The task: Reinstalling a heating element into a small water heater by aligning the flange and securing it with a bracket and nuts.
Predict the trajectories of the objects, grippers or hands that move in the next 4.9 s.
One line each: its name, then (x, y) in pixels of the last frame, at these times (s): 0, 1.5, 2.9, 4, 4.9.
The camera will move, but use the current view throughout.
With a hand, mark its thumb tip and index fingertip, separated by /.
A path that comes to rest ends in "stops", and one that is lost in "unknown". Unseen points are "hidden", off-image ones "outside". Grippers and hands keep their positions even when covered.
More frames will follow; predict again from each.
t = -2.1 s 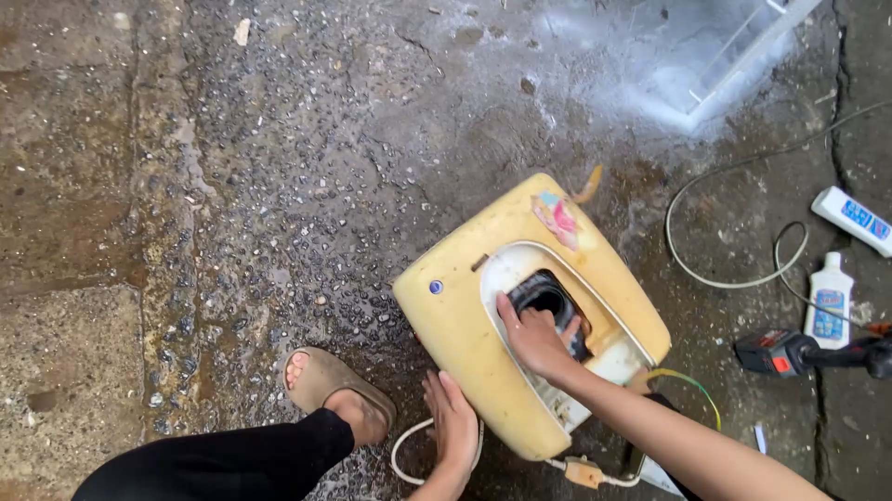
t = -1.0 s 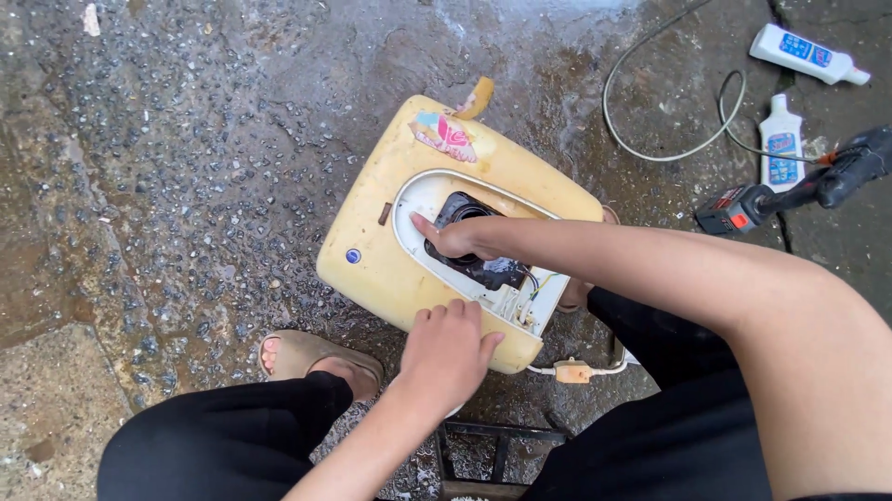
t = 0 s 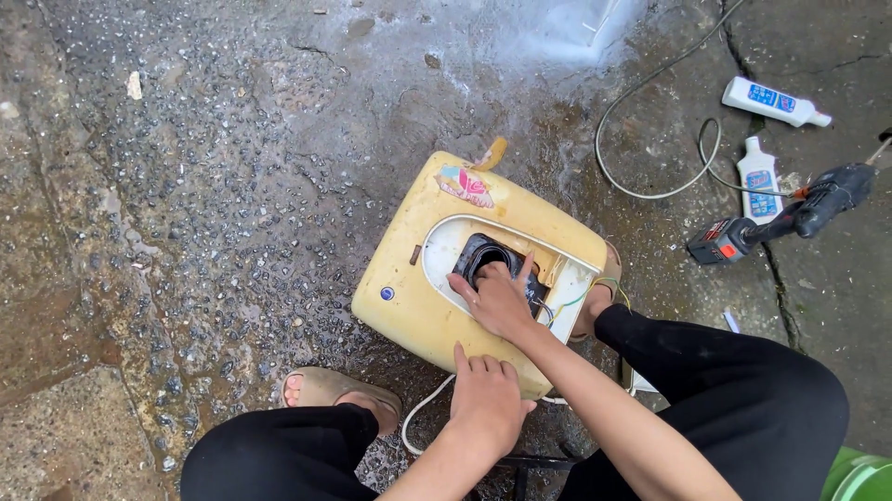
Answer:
left hand: (529, 401)/(495, 369) (542, 420)/(507, 385) (543, 422)/(512, 383) (497, 273)/(463, 255) (482, 284)/(452, 263)
right hand: (453, 278)/(482, 304) (446, 266)/(490, 296) (459, 226)/(473, 261) (464, 230)/(471, 267) (462, 214)/(473, 257)

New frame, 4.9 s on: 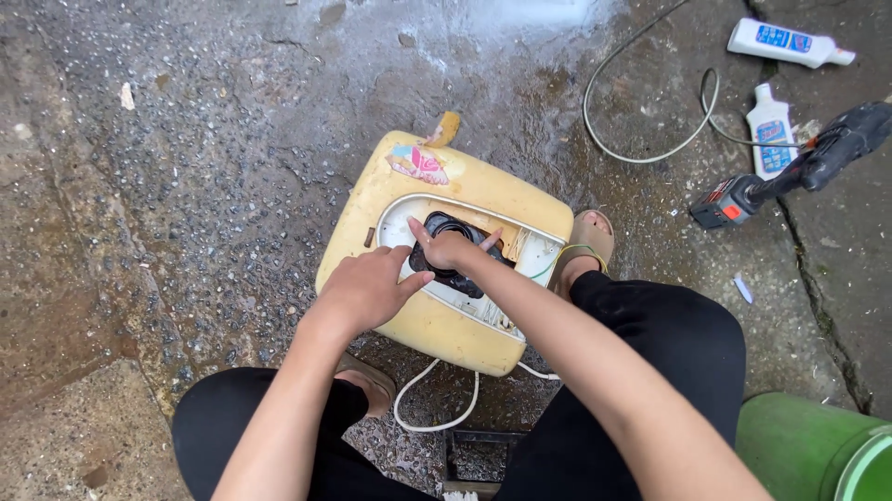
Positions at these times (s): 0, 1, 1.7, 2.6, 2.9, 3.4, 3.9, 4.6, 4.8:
left hand: (422, 273)/(403, 255) (414, 281)/(395, 259) (417, 281)/(399, 260) (421, 281)/(401, 262) (416, 283)/(398, 263) (418, 281)/(399, 263) (449, 279)/(446, 265) (460, 290)/(453, 271) (458, 292)/(452, 273)
right hand: (403, 205)/(436, 247) (419, 207)/(445, 240) (417, 206)/(440, 240) (419, 193)/(439, 246) (419, 189)/(443, 247) (419, 198)/(445, 241) (421, 190)/(444, 232) (421, 212)/(446, 244) (432, 207)/(451, 237)

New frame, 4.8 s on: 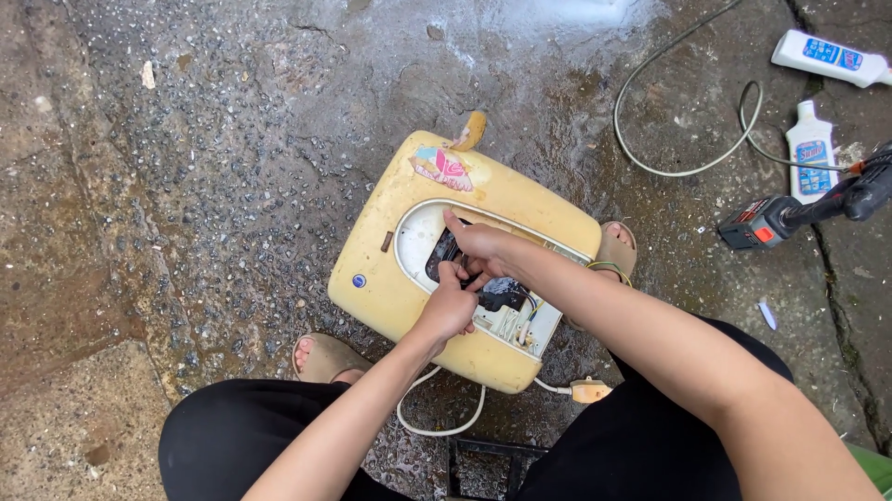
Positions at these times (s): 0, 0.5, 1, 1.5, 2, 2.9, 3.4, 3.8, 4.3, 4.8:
left hand: (469, 299)/(463, 279) (478, 291)/(474, 265) (481, 271)/(483, 263) (478, 276)/(462, 265) (484, 278)/(481, 266) (493, 299)/(471, 255) (507, 310)/(475, 256) (524, 308)/(478, 258) (530, 302)/(498, 280) (532, 314)/(513, 297)
right hand: (448, 209)/(465, 240) (448, 213)/(461, 237) (437, 213)/(449, 245) (439, 212)/(451, 245) (448, 202)/(452, 243) (504, 216)/(473, 261) (510, 222)/(510, 223) (489, 249)/(487, 244) (468, 253)/(473, 257) (466, 257)/(472, 265)

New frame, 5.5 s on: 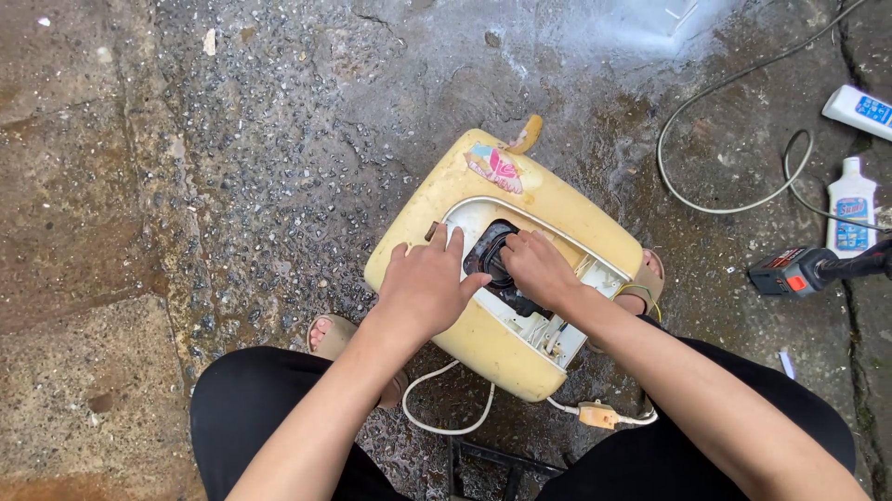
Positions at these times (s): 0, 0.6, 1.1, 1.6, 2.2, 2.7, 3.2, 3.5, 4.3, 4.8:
left hand: (481, 273)/(452, 233) (475, 265)/(448, 227) (477, 265)/(450, 226) (480, 265)/(453, 226) (467, 269)/(457, 252) (483, 264)/(486, 249) (492, 260)/(491, 258) (493, 262)/(493, 261) (505, 265)/(496, 263) (505, 265)/(497, 264)
right hand: (513, 256)/(515, 262) (510, 262)/(517, 267) (506, 257)/(516, 262) (506, 255)/(515, 260) (504, 252)/(515, 257) (511, 253)/(520, 258) (507, 258)/(517, 260) (512, 252)/(516, 256) (510, 290)/(514, 284) (508, 280)/(514, 279)

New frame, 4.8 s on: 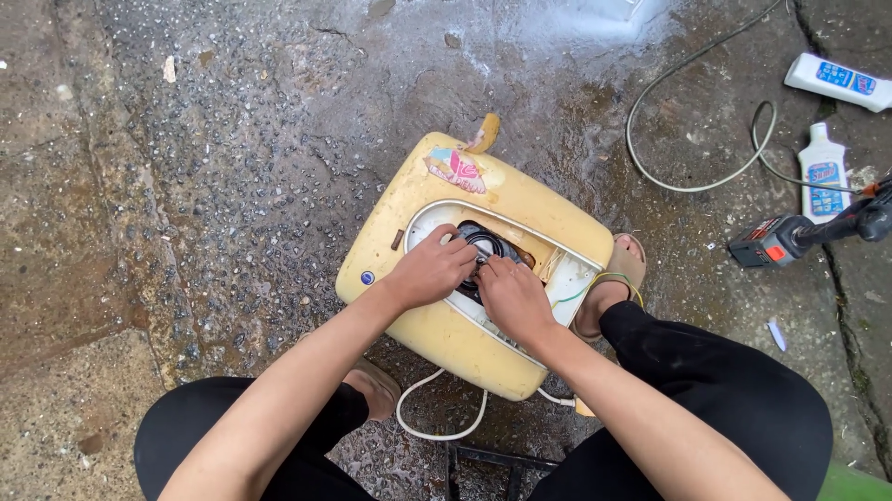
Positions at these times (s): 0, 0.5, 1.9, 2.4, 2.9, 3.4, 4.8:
heating element with round metal flange: (478, 259) (475, 258) (474, 259) (480, 253) (477, 254) (458, 256) (384, 276)
left hand: (474, 263)/(467, 263) (476, 261)/(466, 259) (472, 260)/(463, 255) (475, 259)/(461, 254) (469, 264)/(458, 255) (450, 262)/(436, 259) (592, 249)/(602, 237)
right hand: (481, 278)/(487, 276) (502, 269)/(502, 256) (481, 255)/(485, 257) (528, 259)/(525, 247) (789, 232)/(801, 211) (758, 442)/(754, 437) (604, 384)/(599, 397)

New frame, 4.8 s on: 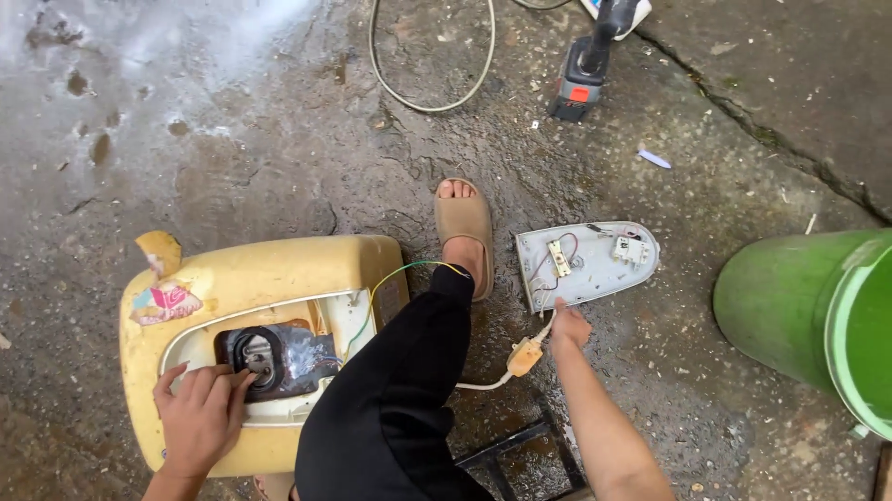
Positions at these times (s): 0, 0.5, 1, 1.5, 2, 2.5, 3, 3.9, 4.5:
heating element with round metal flange: (256, 359) (248, 358) (252, 362) (268, 344) (247, 357) (233, 363) (246, 360) stops
small metal bracket: (559, 257) (559, 257) (559, 257) (559, 258) (517, 197) (236, 352) (243, 359) (228, 366) (214, 371)
small white thermostat block: (629, 249) (614, 247) (606, 260) (613, 281) (613, 281) hidden hidden hidden hidden
left hand: (447, 194)/(452, 175) (441, 193)/(454, 178) (433, 191)/(445, 175) (470, 193)/(472, 193) (240, 369)/(231, 369) (235, 371)/(225, 376) (244, 365)/(237, 372) stops
right hand: (556, 298)/(563, 311) (606, 270)/(629, 246) (596, 274)/(623, 253) (558, 266)/(568, 262) (544, 203)/(536, 199) (271, 322)/(278, 315) (271, 337)/(275, 327) (258, 340)/(265, 335) (264, 355)/(260, 335)

